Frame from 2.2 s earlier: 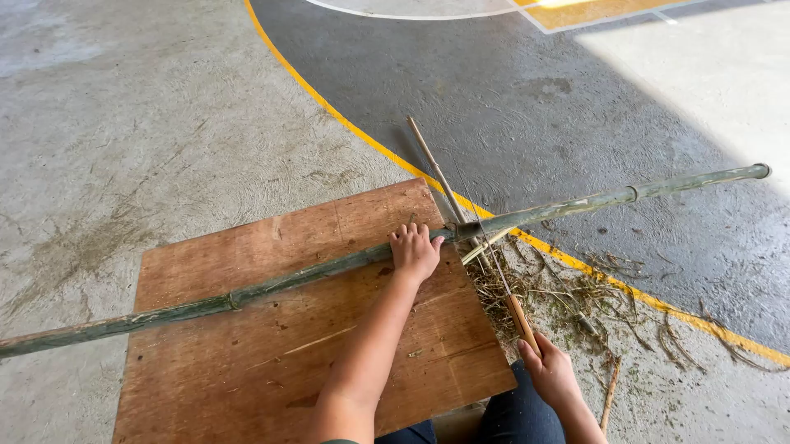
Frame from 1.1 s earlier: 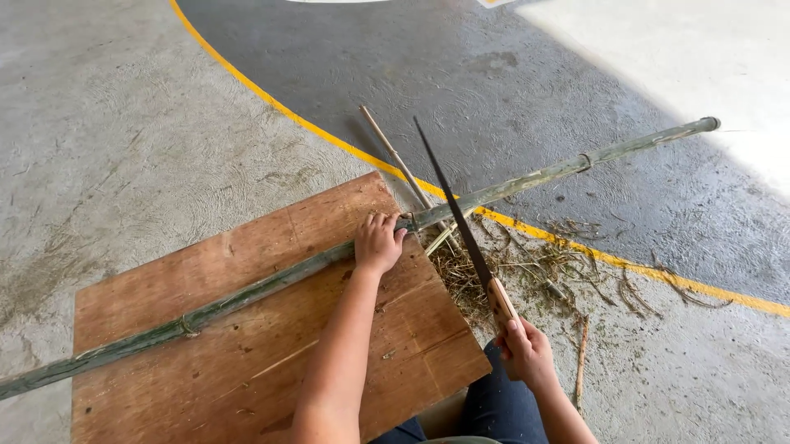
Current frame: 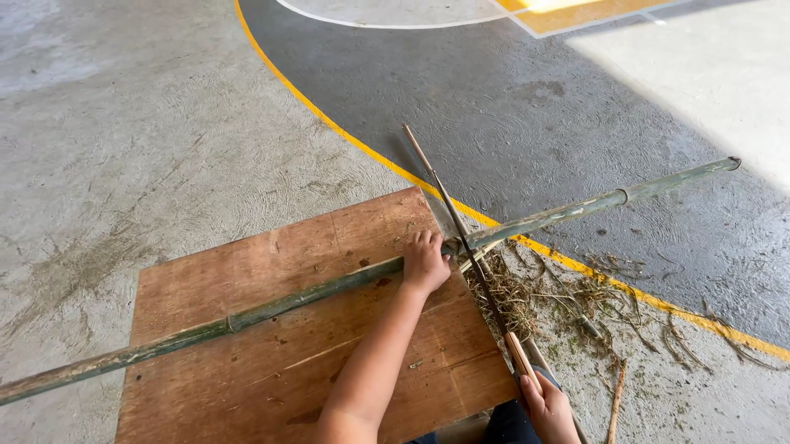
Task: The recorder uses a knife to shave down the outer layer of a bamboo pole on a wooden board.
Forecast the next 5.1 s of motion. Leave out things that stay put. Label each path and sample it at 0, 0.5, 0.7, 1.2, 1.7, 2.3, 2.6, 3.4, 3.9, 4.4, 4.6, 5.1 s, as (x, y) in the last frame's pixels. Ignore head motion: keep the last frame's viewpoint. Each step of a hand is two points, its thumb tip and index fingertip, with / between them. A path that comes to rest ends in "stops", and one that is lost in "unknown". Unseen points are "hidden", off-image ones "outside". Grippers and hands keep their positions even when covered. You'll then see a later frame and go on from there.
long saw-like knife with wooden handle: (490, 300) (491, 299) (489, 299) (491, 299) (490, 280) (494, 286) (492, 288) (488, 274) (482, 283) (483, 278) (485, 271) (482, 266)
left hand: (448, 254)/(440, 238) (454, 247)/(442, 240) (453, 249)/(443, 240) (455, 248)/(444, 241) (453, 251)/(444, 244) (457, 252)/(446, 240) (459, 255)/(448, 236) (459, 252)/(446, 238) (445, 255)/(435, 241) (397, 255)/(392, 239) (289, 243)/(287, 232) (295, 283)/(295, 285)
right hand: (525, 374)/(524, 379) (524, 374)/(522, 375) (526, 376)/(520, 381) (528, 373)/(522, 373) (524, 353)/(523, 372) (536, 361)/(531, 380) (530, 364)/(524, 380) (520, 336)/(519, 355) (504, 342)/(507, 356) (497, 328)/(497, 336) (505, 326)/(505, 327) (505, 323)/(506, 334)

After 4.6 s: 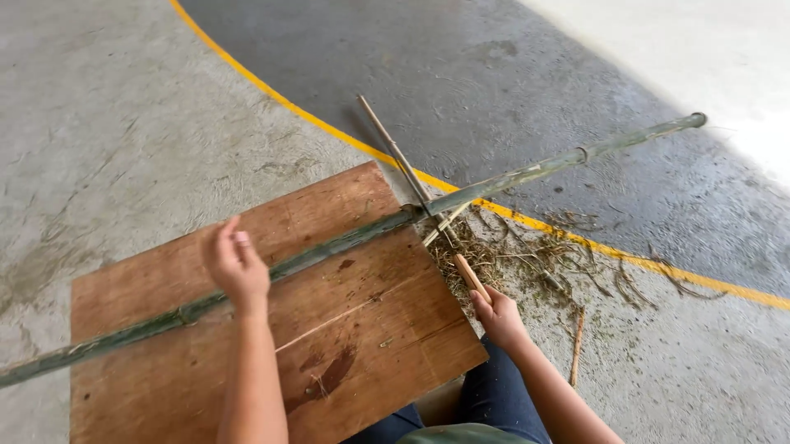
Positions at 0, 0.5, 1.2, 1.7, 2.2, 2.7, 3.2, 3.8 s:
long green bamboo pole: (410, 215) (410, 215) (410, 210) (407, 213) (398, 214) (397, 211) (391, 203) (389, 203)
long saw-like knife with wooden handle: (448, 241) (445, 236) (445, 231) (440, 237) (428, 237) (426, 235) (421, 224) (515, 236)
left hand: (239, 231)/(236, 220) (254, 272)/(254, 274) (317, 253)/(300, 236) (348, 245)/(331, 231) (333, 254)/(319, 241) (338, 248)/(318, 232) stops
right hand: (470, 292)/(471, 292) (470, 289)/(472, 299) (472, 281)/(475, 277) (461, 285)/(468, 283) (453, 288)/(462, 293) (448, 288)/(460, 295) (443, 271)/(451, 276) (517, 297)/(518, 309)

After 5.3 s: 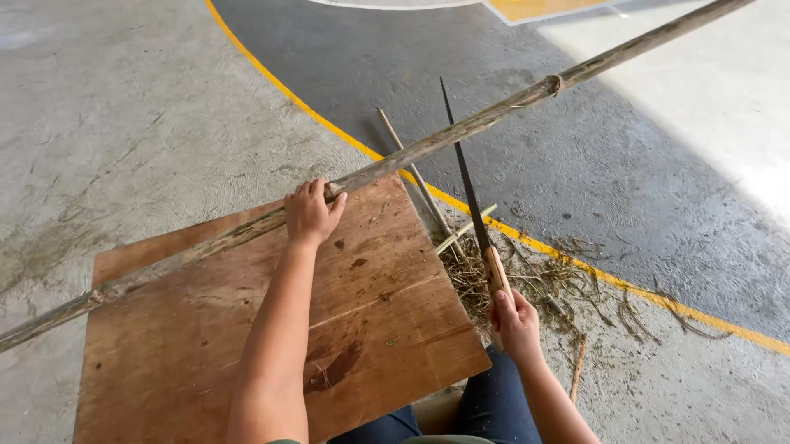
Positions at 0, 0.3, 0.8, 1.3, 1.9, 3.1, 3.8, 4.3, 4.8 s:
long green bamboo pole: (336, 187) (316, 187) (307, 183) (311, 188) (370, 208) (409, 220) (404, 219) (409, 214) (416, 213)
long saw-like knife with wooden handle: (479, 224) (494, 246) (494, 270) (498, 277) (540, 285) (426, 281) (422, 282) (415, 278) (406, 286)
left hand: (343, 195)/(326, 191) (322, 189)/(313, 193) (313, 188)/(303, 180) (317, 194)/(306, 183) (377, 216)/(365, 211) (361, 250)/(346, 238) (349, 253)/(334, 240) (360, 250)/(341, 241) (333, 263)/(315, 249)
right hand: (499, 292)/(491, 302) (519, 316)/(513, 322) (517, 345)/(512, 352) (519, 354)/(512, 359) (547, 358)/(535, 368) (465, 343)/(467, 359) (462, 341)/(462, 358) (454, 337)/(457, 358) (448, 351)/(449, 366)

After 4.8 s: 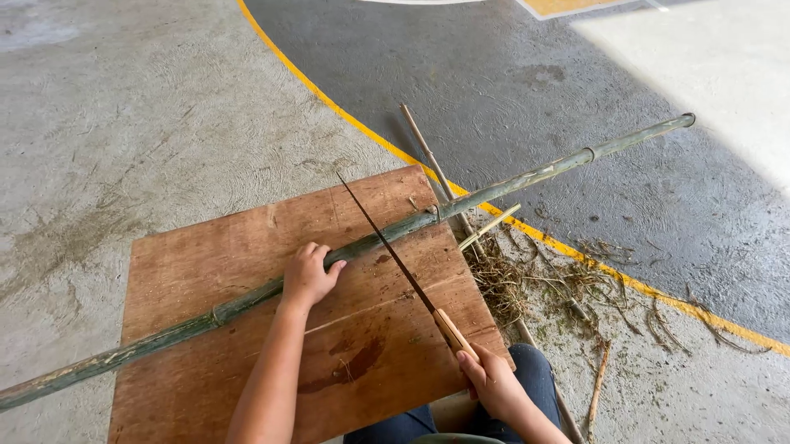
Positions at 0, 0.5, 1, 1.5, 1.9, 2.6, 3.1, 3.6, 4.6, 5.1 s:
long green bamboo pole: (430, 216) (462, 201) (461, 204) (469, 198) stops
long saw-like knife with wooden handle: (418, 289) (459, 266) (458, 270) (437, 283) (432, 283) (437, 279) stops
left hand: (346, 264)/(329, 249) (390, 238)/(375, 230) (388, 238)/(371, 231) (347, 238)/(349, 227) (315, 239)/(314, 239) (298, 222)/(304, 227) (306, 226)/(310, 227) (307, 227)/(312, 229) (341, 230)/(342, 233) (388, 227)/(378, 224)
right hand: (460, 355)/(461, 370) (495, 330)/(493, 352) (495, 330)/(493, 350) (474, 345)/(473, 356) (467, 348)/(472, 366) (476, 340)/(478, 362) stops

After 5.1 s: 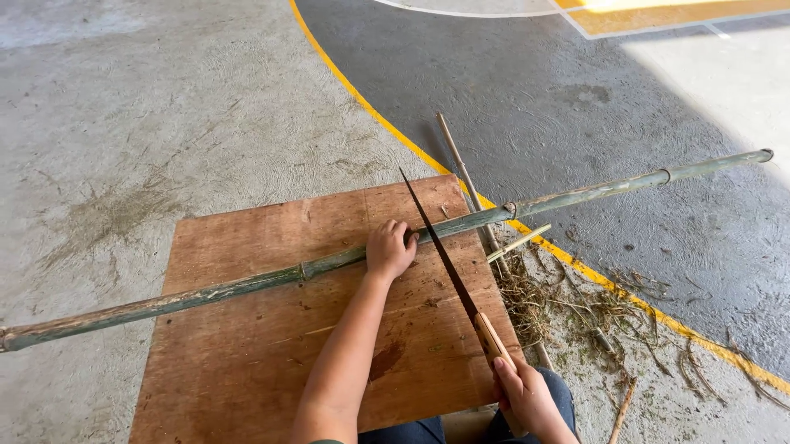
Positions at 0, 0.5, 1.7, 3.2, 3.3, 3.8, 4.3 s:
long green bamboo pole: (500, 213) (497, 214) (472, 219) (393, 198) (386, 202) (394, 202) (387, 210)
long saw-like knife with wooden handle: (460, 287) (456, 289) (552, 280) (538, 267) (569, 275) (633, 250) (590, 258)
left hand: (416, 235)/(406, 231) (420, 240)/(402, 234) (388, 242)/(371, 238) (334, 224)/(323, 216) (330, 228)/(320, 220) (333, 224)/(324, 216) (331, 231)/(320, 227)
right hand: (498, 359)/(493, 377) (493, 359)/(491, 379) (565, 324)/(549, 337) (562, 342)/(548, 345) (586, 346)/(569, 355) (633, 332)/(619, 339) (604, 326)/(591, 339)

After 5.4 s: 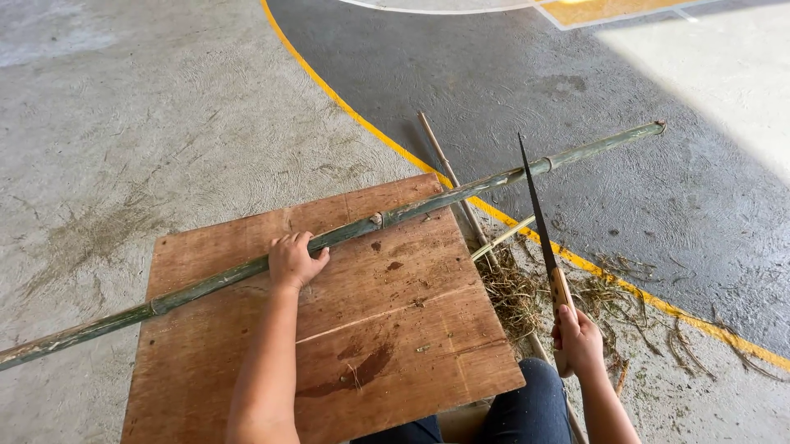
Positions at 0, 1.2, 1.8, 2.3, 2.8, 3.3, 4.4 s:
long green bamboo pole: (372, 223) (440, 209) (442, 206) (484, 200) (480, 198) (479, 199) (498, 198)
long saw-like knife with wooden handle: (548, 253) (481, 269) (484, 268) (433, 275) (428, 276) (427, 273) (446, 273)
left hand: (327, 249)/(311, 239) (393, 233)/(379, 222) (326, 253)/(309, 241) (379, 241)/(358, 230) (374, 244)/(352, 232) (373, 242)/(353, 231) (389, 237)/(376, 222)
right hand: (563, 306)/(555, 319) (514, 323)/(511, 341) (515, 326)/(512, 343) (471, 332)/(470, 348) (460, 332)/(468, 351) (459, 331)/(464, 347) (484, 335)/(472, 348)

